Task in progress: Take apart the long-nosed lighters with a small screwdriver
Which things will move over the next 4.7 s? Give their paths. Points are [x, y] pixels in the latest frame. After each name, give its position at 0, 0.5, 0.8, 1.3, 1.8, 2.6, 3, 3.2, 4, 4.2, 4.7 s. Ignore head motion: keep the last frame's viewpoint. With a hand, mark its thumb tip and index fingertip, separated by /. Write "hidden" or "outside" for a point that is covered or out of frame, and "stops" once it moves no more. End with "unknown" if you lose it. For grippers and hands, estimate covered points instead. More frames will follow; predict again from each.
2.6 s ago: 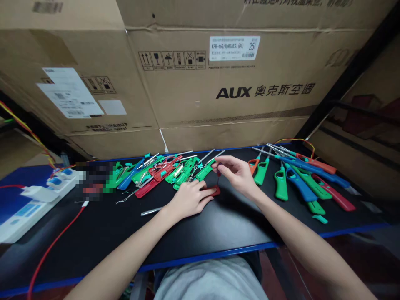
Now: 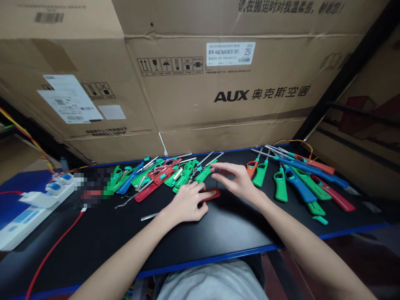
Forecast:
small purple screwdriver: [217, 178] [220, 177] hidden hidden hidden [254, 187] [255, 187] [256, 188] hidden hidden hidden
left hand: [205, 202]/[219, 193] [204, 202]/[214, 188] [205, 203]/[211, 193] [205, 202]/[212, 192] [205, 202]/[212, 191] [206, 202]/[212, 192] [207, 203]/[213, 194] stops
right hand: [214, 176]/[210, 167] [218, 176]/[210, 174] [217, 190]/[219, 189] [220, 190]/[220, 190] [223, 189]/[217, 191] [218, 191]/[221, 191] [221, 189]/[223, 189] [221, 187]/[225, 189] [223, 190]/[225, 191] stops

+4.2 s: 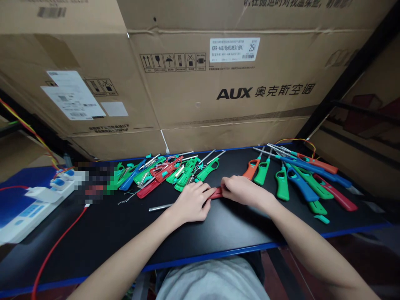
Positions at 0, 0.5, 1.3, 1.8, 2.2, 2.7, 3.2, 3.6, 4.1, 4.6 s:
red long-nosed lighter: [215, 193] [216, 193] [216, 194] [216, 194] [216, 195] [216, 193] [217, 193] [216, 192] [208, 180] [203, 176]
left hand: [210, 200]/[216, 192] [210, 200]/[217, 192] [209, 199]/[217, 192] [210, 199]/[217, 192] [209, 199]/[217, 191] [209, 199]/[217, 192] [209, 199]/[217, 191] [208, 197]/[216, 190] [194, 190]/[205, 178] [193, 178]/[198, 171]
right hand: [223, 190]/[226, 190] [225, 188]/[226, 190] [231, 190]/[227, 191] [233, 191]/[224, 191] [228, 187]/[222, 190] [222, 189]/[227, 192] [224, 182]/[224, 184] [222, 172]/[221, 177] [227, 183]/[218, 177] [213, 175]/[212, 176]

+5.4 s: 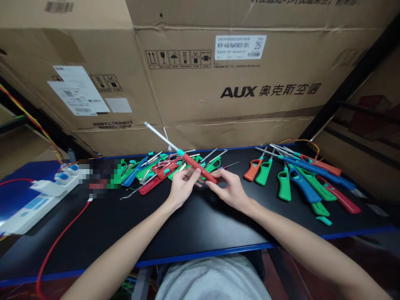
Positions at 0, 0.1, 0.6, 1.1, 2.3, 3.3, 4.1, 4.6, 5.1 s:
red long-nosed lighter: [195, 165] [195, 166] [209, 172] [217, 178] [219, 179] [217, 182] [206, 177] [182, 167] [181, 169]
small teal lighter collar: [181, 153] [181, 154] [215, 157] [227, 168] [230, 166] [250, 154] [280, 143] [230, 163] hidden
left hand: [202, 170]/[203, 175] [203, 170]/[204, 174] [209, 180]/[209, 185] [215, 184]/[217, 194] [222, 172]/[216, 191] [217, 178]/[207, 196] [206, 175]/[202, 192] [184, 165]/[185, 180] [181, 165]/[184, 178]
right hand: [208, 183]/[210, 181] [209, 183]/[211, 182] [210, 179]/[210, 168] [225, 169]/[211, 175] [224, 161]/[237, 172] [246, 147]/[259, 157] [280, 134]/[285, 147] [230, 167]/[226, 162] [227, 170]/[222, 166]

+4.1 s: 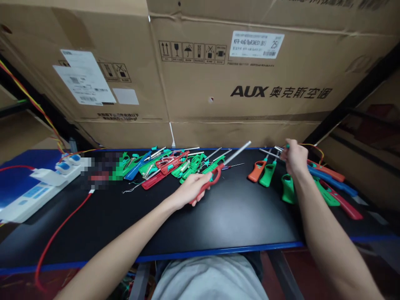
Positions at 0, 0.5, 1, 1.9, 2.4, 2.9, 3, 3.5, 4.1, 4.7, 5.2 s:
red long-nosed lighter: [212, 177] [189, 165] [187, 166] [204, 169] [212, 168] [220, 173] [221, 172] [221, 170] [217, 174] [216, 176] [215, 180]
small teal lighter collar: [288, 147] [235, 164] hidden hidden hidden hidden hidden hidden hidden hidden hidden
left hand: [213, 174]/[208, 192] [191, 162]/[191, 178] [188, 163]/[190, 176] [206, 174]/[205, 178] [218, 187]/[214, 181] [217, 185]/[214, 192] [215, 182]/[211, 193] [213, 181]/[211, 193] [215, 183]/[214, 176] [213, 183]/[217, 180] [212, 177]/[217, 176]
right hand: [287, 138]/[293, 151] [235, 168]/[231, 162] [232, 170]/[227, 166] [228, 176]/[224, 168] [219, 177]/[219, 170] [217, 180]/[212, 178] [218, 179]/[212, 177] [217, 179]/[212, 174] [214, 185]/[209, 185] [217, 180]/[214, 174] [219, 178]/[214, 173]

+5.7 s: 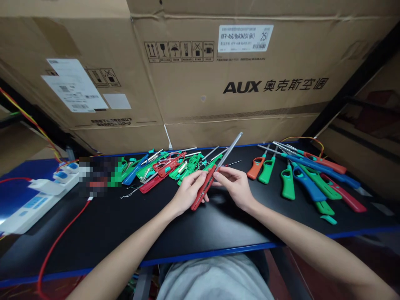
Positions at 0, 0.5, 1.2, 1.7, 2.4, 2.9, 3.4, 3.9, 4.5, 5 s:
red long-nosed lighter: [207, 182] [218, 167] [216, 170] [214, 174] [213, 189] [210, 195] [205, 194] stops
red lighter casing half: [202, 188] [209, 171] [195, 160] [193, 167] stops
small translucent lighter fuel tank: hidden hidden hidden hidden [200, 195] [198, 200] [192, 198] [195, 195] [200, 192] [189, 181]
left hand: [208, 173]/[213, 174] [210, 183]/[207, 173] [194, 164]/[196, 171] [195, 170]/[193, 164] [211, 197]/[214, 184] [206, 201]/[211, 191] [199, 205]/[201, 195] [200, 196]/[201, 196] [199, 193]/[203, 194] [190, 179]/[190, 181]
right hand: [215, 175]/[211, 170] [231, 163]/[233, 155] [235, 159]/[236, 154] [230, 163]/[232, 158] [230, 187]/[228, 185] [243, 182]/[243, 176] [223, 188]/[219, 184] [208, 198]/[205, 195] [206, 196]/[205, 197] [210, 193]/[209, 195]

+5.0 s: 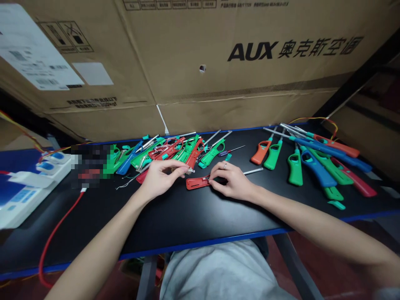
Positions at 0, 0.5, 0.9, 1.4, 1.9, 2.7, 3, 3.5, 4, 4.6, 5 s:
red long-nosed lighter: [205, 182] [205, 184] [205, 185] [206, 184] [209, 183] [212, 182] stops
small translucent lighter fuel tank: [188, 170] [193, 175] [202, 181] [203, 179] [196, 176] hidden hidden hidden hidden hidden hidden
left hand: [189, 168]/[189, 170] [197, 176]/[195, 174] [203, 182]/[204, 180] [201, 179]/[201, 179] [198, 176]/[197, 177] [209, 189]/[211, 182] [209, 189]/[210, 183] [208, 189]/[209, 182] stops
right hand: [211, 182]/[210, 183] [211, 185]/[209, 183] [209, 183]/[206, 183] [211, 181]/[209, 182] [217, 180]/[217, 179] [213, 181]/[216, 181] [215, 182]/[218, 181] [235, 177]/[231, 177] [230, 178]/[227, 176] [228, 178]/[226, 179] [230, 177]/[228, 179]

